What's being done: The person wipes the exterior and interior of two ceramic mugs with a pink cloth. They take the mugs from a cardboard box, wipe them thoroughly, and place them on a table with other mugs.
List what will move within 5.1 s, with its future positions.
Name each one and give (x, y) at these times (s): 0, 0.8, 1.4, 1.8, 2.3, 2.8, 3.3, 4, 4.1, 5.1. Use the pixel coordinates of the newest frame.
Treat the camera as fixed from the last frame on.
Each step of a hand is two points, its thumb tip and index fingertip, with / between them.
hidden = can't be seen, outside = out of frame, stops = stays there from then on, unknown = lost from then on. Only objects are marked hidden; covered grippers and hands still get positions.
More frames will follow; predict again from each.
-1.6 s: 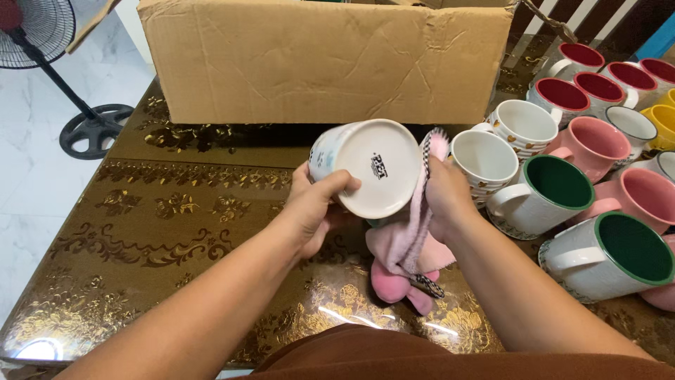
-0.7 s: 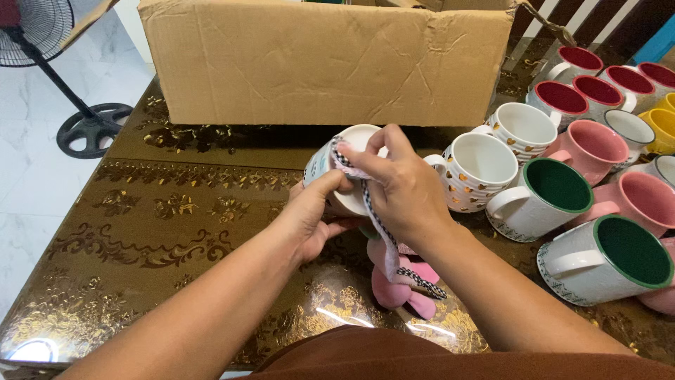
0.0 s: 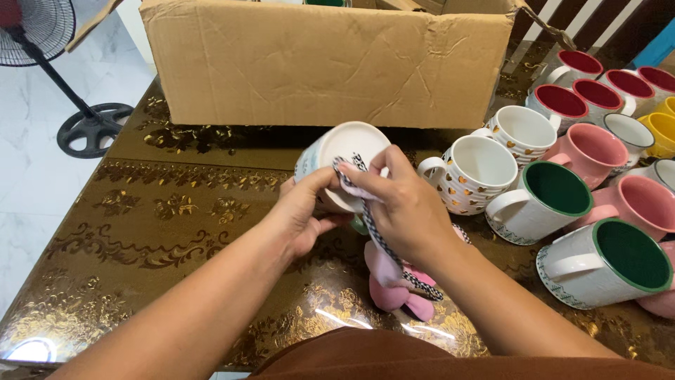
white paw-print mug with mint handle: (340, 167) (338, 169) (347, 167) (343, 174) (343, 167) (341, 168) (351, 173) (348, 175) (349, 177) (365, 185)
pink cloth with checkered trim: (390, 255) (387, 247) (402, 245) (389, 251) (391, 251) (385, 263) (397, 248) (393, 216) (394, 221) (415, 243)
left hand: (336, 179)/(334, 169) (332, 159)/(343, 163) (324, 152)/(337, 163) (332, 162)/(347, 168) (318, 155)/(335, 163) (324, 160)/(339, 166) (337, 167)/(345, 171) (337, 168)/(343, 171) (340, 170)/(344, 172) (338, 186)/(361, 181)
right hand: (373, 199)/(342, 172) (372, 172)/(341, 143) (410, 183)/(380, 167) (375, 169)/(345, 146) (397, 202)/(371, 178) (369, 206)/(339, 185) (399, 175)/(374, 148) (391, 131)/(383, 111) (377, 138)/(371, 106) (420, 156)/(394, 159)

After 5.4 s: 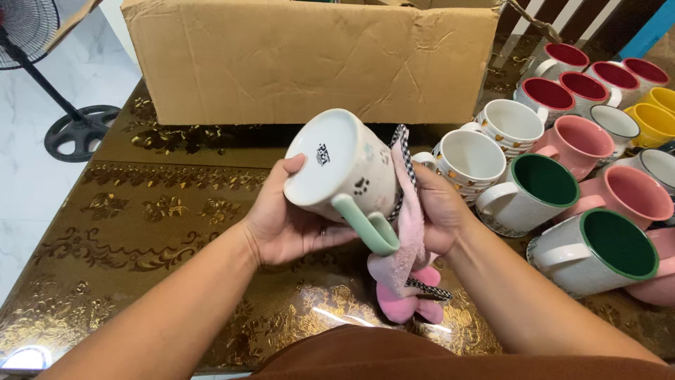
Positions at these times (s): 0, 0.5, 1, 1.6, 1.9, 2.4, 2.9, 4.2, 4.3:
white paw-print mug with mint handle: (344, 171) (351, 193) (337, 195) (331, 194) (322, 176) (323, 178) (329, 184) (328, 182) (321, 185)
pink cloth with checkered trim: (406, 241) (386, 249) (366, 245) (375, 251) (411, 241) (357, 248) (353, 263) (359, 238) (344, 253)
left hand: (298, 154)/(351, 176) (322, 228)/(314, 164) (310, 212)/(330, 190) (287, 171)/(298, 161) (280, 148)/(284, 149) (291, 146)/(296, 142) (300, 150)/(301, 141) (330, 158)/(316, 143) (330, 160)/(319, 143)
right hand: (401, 158)/(363, 165) (398, 166)/(355, 173) (378, 176)/(344, 179) (398, 169)/(379, 176) (446, 174)/(442, 177) (328, 195)/(325, 170) (326, 233)/(320, 209) (373, 186)/(375, 160) (333, 202)/(329, 179)

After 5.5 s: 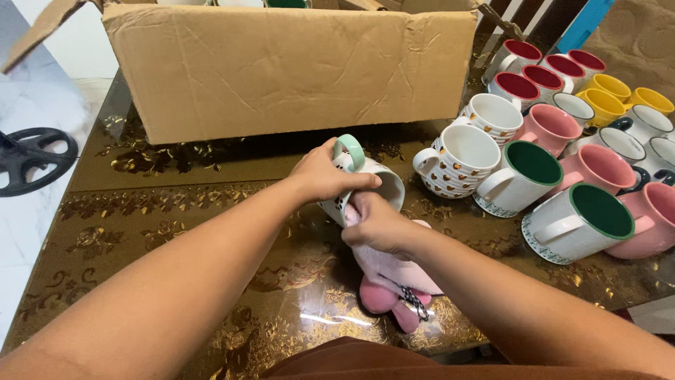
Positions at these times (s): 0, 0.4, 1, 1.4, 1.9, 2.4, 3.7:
white paw-print mug with mint handle: (360, 188) (356, 190) (358, 191) (354, 189) (360, 181) (361, 197) (370, 200)
pink cloth with checkered trim: (390, 268) (399, 279) (400, 279) (419, 273) (417, 273) (419, 274) (419, 287)
left hand: (373, 185)/(349, 156) (369, 179)/(349, 153) (374, 182)/(346, 148) (368, 174)/(349, 152) (358, 188)/(318, 142) (347, 205)/(331, 172) (360, 215)/(344, 175)
right hand: (344, 239)/(339, 218) (368, 250)/(347, 214) (356, 245)/(347, 223) (364, 242)/(345, 204) (357, 225)/(351, 207) (354, 252)/(349, 219) (383, 244)/(367, 225)

